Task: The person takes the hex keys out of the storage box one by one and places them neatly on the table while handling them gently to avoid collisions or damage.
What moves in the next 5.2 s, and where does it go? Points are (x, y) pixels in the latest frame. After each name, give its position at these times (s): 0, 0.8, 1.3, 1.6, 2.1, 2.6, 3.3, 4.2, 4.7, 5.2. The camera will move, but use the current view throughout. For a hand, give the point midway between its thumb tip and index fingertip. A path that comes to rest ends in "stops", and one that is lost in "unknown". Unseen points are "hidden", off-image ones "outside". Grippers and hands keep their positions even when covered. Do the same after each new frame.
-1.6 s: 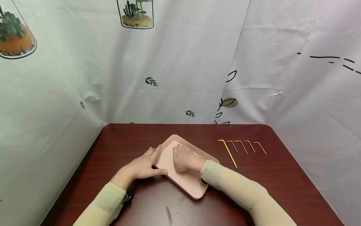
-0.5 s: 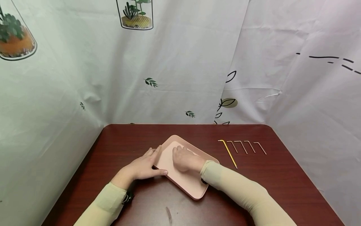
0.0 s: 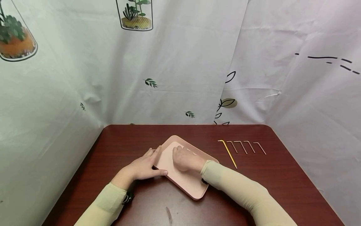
small silver hex key: hidden hidden hidden hidden hidden hidden (181, 151) (188, 152) (193, 152) (199, 151)
right hand: (175, 158) (175, 158) (175, 157) (175, 156) (175, 155) (176, 156) (182, 156) (190, 158) (195, 159) (200, 157)

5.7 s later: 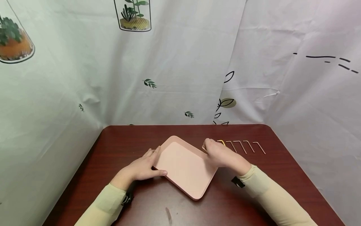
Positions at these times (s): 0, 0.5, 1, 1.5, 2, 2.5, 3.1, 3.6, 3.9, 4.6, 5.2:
small silver hex key: (205, 149) (210, 149) (213, 147) (218, 146) (221, 146) (225, 146) (230, 145) (234, 145) (236, 144) (242, 145) (246, 144)
right hand: (206, 154) (212, 153) (215, 152) (219, 151) (222, 150) (226, 149) (229, 148) (234, 148) (237, 148) (242, 148) (245, 148)

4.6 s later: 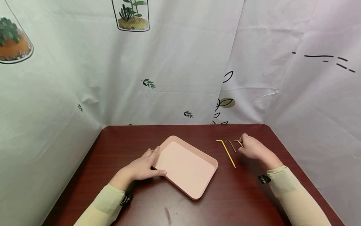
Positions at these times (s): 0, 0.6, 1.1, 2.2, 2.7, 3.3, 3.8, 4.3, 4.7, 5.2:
small silver hex key: (241, 144) (245, 144) (247, 144) (256, 144) (258, 144) (261, 145) (262, 144) (265, 144) stops
right hand: (241, 148) (244, 147) (247, 148) (257, 148) (260, 149) (263, 150) (264, 150) (266, 152) stops

